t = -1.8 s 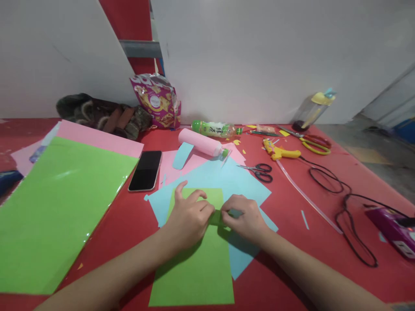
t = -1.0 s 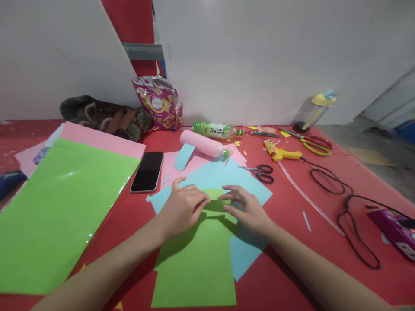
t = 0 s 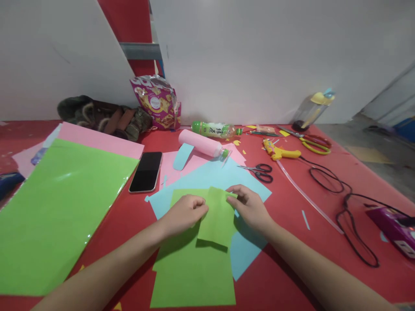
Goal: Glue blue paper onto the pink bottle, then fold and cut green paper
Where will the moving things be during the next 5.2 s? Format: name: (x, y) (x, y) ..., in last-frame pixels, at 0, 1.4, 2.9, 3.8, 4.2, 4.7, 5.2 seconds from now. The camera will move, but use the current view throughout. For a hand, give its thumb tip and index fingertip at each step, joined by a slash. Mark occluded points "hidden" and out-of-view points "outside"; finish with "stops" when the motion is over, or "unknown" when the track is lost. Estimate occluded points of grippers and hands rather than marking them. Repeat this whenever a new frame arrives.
green paper strip: (224, 218) (232, 228) (231, 220) (228, 213) (222, 203) (219, 199) (220, 196)
small green paper rectangle: (209, 216) (219, 236) (221, 226) (218, 220) (216, 218) (213, 212) (206, 196)
left hand: (208, 205)/(200, 214) (218, 223)/(218, 204) (228, 239)/(218, 200) (225, 231)/(217, 198) (223, 224)/(212, 195) (220, 219)/(208, 194) (224, 229)/(217, 198)

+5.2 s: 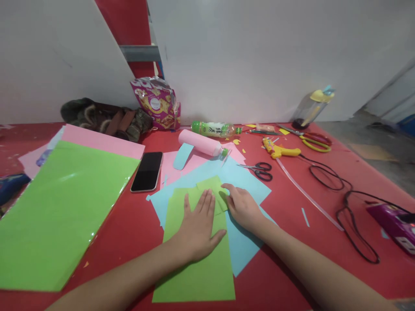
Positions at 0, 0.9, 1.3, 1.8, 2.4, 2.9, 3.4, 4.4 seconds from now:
green paper strip: (220, 194) (227, 190) (219, 201) (214, 193) (202, 166) (216, 159) (220, 168) (221, 169)
black-handled scissors: (257, 169) (257, 169) (257, 169) (257, 169) (257, 171) (228, 202) (224, 209) (223, 208)
left hand: (224, 227)/(217, 196) (226, 230)/(219, 197) (211, 201)/(208, 187) (201, 189)/(203, 191) (198, 174)/(195, 171) (206, 170)/(204, 165) (213, 183)/(209, 176) (213, 184)/(209, 180)
right hand: (228, 196)/(221, 188) (235, 194)/(227, 186) (232, 196)/(226, 200) (267, 173)/(260, 169) (255, 174)/(260, 175) (232, 215)/(231, 206) (231, 221)/(226, 215) (230, 221)/(225, 216)

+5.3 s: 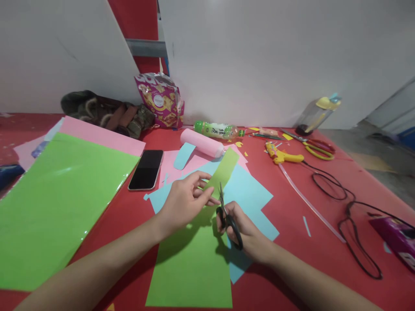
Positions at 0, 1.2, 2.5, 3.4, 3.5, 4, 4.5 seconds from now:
green paper strip: (222, 173) (222, 174) (228, 179) (229, 181) (229, 181) (228, 183) (230, 186)
left hand: (215, 188)/(211, 181) (214, 188)/(213, 178) (218, 191)/(210, 199) (217, 193)/(211, 202) (217, 192)/(210, 201) (215, 193)/(210, 202) (213, 194)/(207, 202)

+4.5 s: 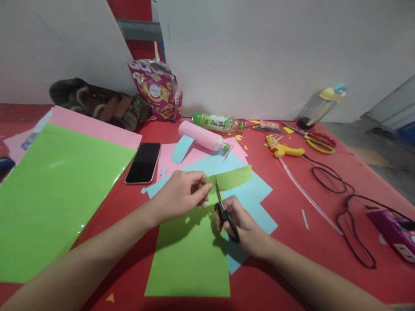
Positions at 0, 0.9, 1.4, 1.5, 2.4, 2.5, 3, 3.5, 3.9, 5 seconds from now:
green paper strip: (230, 179) (232, 183) (234, 184) (233, 182) (237, 187) (237, 188) (227, 190) (217, 189) stops
left hand: (212, 187)/(206, 195) (216, 188)/(208, 200) (219, 189)/(211, 202) (219, 189)/(211, 202) (219, 192)/(209, 203) (218, 192)/(208, 203) (209, 189)/(203, 197) (213, 184)/(206, 191) (215, 185)/(208, 194) (216, 189)/(209, 198)

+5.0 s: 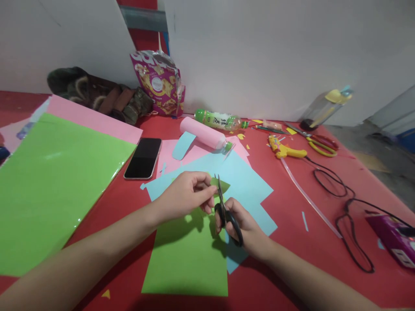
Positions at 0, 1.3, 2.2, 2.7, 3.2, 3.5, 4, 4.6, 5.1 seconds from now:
green paper strip: (220, 186) (219, 186) (212, 178) (212, 170) (213, 174) (213, 174) (221, 171) (222, 178) (224, 171)
left hand: (218, 189)/(211, 197) (216, 189)/(210, 197) (215, 187)/(210, 195) (214, 185)/(211, 191) (219, 191)/(213, 199) (218, 190)/(212, 199) (213, 189)/(211, 193) (210, 187)/(209, 190) (207, 186)/(205, 190)

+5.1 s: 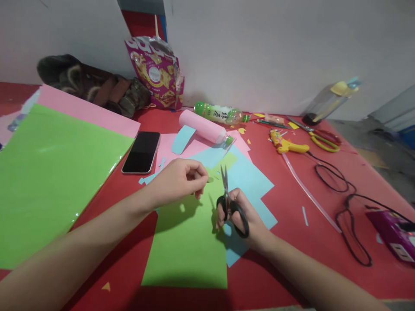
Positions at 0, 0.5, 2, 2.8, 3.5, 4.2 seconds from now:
green paper strip: (224, 166) (224, 166) (229, 164) (236, 172) (237, 183) (231, 185)
black-handled scissors: (228, 201) (240, 193) (253, 182) (252, 184) (245, 188) (241, 191)
tiny green paper cutout: (210, 180) (221, 206) (235, 188) hidden hidden hidden
left hand: (207, 180)/(205, 185) (214, 205)/(215, 209) (223, 170)/(216, 165) (221, 178)/(223, 180) (225, 197)/(228, 194) (230, 200)/(225, 195)
right hand: (234, 214)/(233, 206) (225, 203)/(243, 193) (239, 187)/(256, 182) (240, 190)/(257, 183) (235, 195)/(250, 187) (235, 199)/(248, 190)

